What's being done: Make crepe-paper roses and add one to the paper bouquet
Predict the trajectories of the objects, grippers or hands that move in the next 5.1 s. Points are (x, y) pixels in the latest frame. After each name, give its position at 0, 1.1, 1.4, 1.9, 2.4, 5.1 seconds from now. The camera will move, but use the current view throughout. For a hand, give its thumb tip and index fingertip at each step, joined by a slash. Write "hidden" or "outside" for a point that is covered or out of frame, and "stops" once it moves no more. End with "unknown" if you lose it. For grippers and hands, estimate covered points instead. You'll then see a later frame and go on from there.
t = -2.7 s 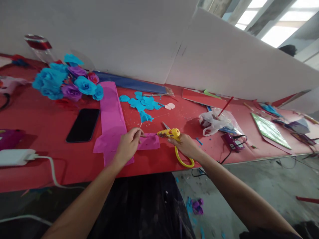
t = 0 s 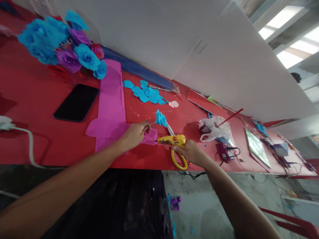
yellow hot glue gun: (174, 141) (174, 137) (174, 136) (176, 134) (173, 142) (183, 125)
left hand: (147, 128)/(150, 132) (151, 142)/(150, 131) (150, 143)/(150, 130) (150, 143)/(151, 130) (150, 142)/(151, 130) (148, 125)/(147, 128)

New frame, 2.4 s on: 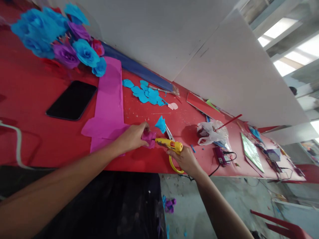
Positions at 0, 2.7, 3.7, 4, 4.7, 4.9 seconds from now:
yellow hot glue gun: (171, 145) (181, 127) (182, 133) stops
blue crepe-paper rose on a stick: (161, 124) (158, 117) (213, 135) (201, 120) (152, 78) (139, 84)
magenta crepe-paper strip: (119, 132) (118, 133) (128, 138) (128, 140) (126, 122) (124, 121)
left hand: (148, 144)/(149, 132) (147, 127)/(146, 130) (149, 133)/(150, 130) (150, 136)/(152, 132) (149, 102)/(149, 98) (142, 97)/(141, 95)
right hand: (168, 150)/(166, 146) (182, 134)/(183, 129) (191, 153)/(189, 150) (184, 141)/(182, 139) (167, 102)/(163, 102) (159, 106)/(156, 106)

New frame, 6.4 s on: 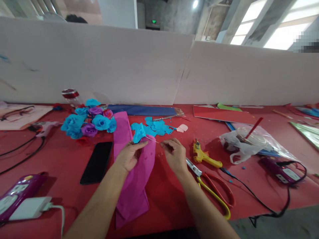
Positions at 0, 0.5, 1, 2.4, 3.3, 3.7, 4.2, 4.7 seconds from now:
blue crepe-paper rose on a stick: (139, 134) (139, 134) (139, 134) (142, 137) (148, 134) stops
left hand: (149, 141)/(145, 137) (148, 142)/(144, 137) (146, 140)/(143, 137) (148, 146)/(146, 142) (154, 146)/(152, 141) (153, 142)/(153, 142) stops
right hand: (163, 144)/(160, 145) (159, 145)/(158, 141) (159, 146)/(159, 143) (156, 144)/(154, 147) (159, 146)/(155, 147) (157, 148)/(153, 147) stops

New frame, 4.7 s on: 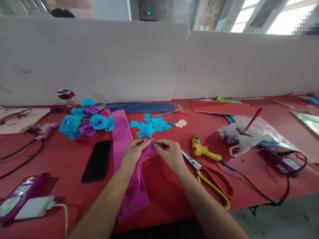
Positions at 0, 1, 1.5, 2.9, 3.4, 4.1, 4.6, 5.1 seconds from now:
blue crepe-paper rose on a stick: (146, 131) (147, 130) (146, 130) (145, 129) (143, 129) (136, 129) (137, 131) (138, 131)
left hand: (152, 140)/(152, 140) (152, 141)/(152, 140) (150, 140)/(150, 139) (150, 141)/(148, 138) (148, 139)/(146, 138) (148, 139)/(147, 136) (151, 140)/(151, 139) (151, 142)/(151, 140)

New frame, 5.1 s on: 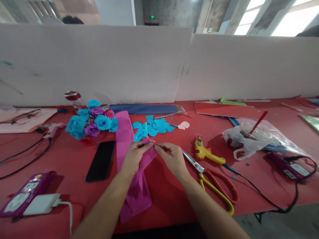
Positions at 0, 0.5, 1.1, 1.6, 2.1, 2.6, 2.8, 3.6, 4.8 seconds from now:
blue crepe-paper rose on a stick: (141, 133) (146, 131) (142, 146) (154, 178) (142, 121) (139, 128) stops
magenta crepe-paper strip: (140, 171) (145, 171) (146, 196) (142, 230) (140, 178) (140, 171) (139, 172) (138, 170) (138, 168)
left hand: (154, 143)/(154, 142) (154, 143)/(152, 142) (147, 191)/(140, 169) (146, 175)/(144, 168) (135, 129)/(144, 128) (146, 136)/(145, 133) (146, 136)/(144, 134) (149, 137)/(148, 135) (147, 137)/(146, 137)
right hand: (157, 147)/(153, 147) (161, 144)/(158, 143) (159, 154)/(156, 156) (161, 186)/(159, 185) (154, 139)/(154, 139) (152, 141)/(149, 141) (151, 141)/(147, 140) (152, 141)/(149, 142) (150, 142)/(149, 142)

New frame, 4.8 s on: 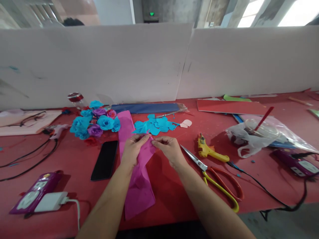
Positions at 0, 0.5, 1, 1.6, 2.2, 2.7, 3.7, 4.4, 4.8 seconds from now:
blue crepe-paper rose on a stick: (142, 128) (143, 128) (142, 127) (150, 123) (147, 132) (137, 126) (134, 124) (136, 128) (136, 131)
magenta crepe-paper strip: (141, 167) (141, 167) (144, 161) (152, 161) (148, 170) (143, 160) (164, 155) (158, 129) (160, 130)
left hand: (149, 136)/(148, 136) (151, 137)/(149, 138) (149, 138)/(148, 137) (144, 137)/(145, 137) (150, 140)/(150, 141) (144, 133)/(143, 131) (139, 132)/(136, 133) (146, 134)/(142, 134) (147, 135)/(144, 137)
right hand: (152, 141)/(151, 141) (152, 141)/(151, 142) (152, 140)/(151, 142) (157, 137)/(156, 138) (151, 141)/(149, 140) (140, 164)/(138, 150) (163, 131)/(162, 133) (147, 142)/(148, 138) (151, 140)/(150, 141)

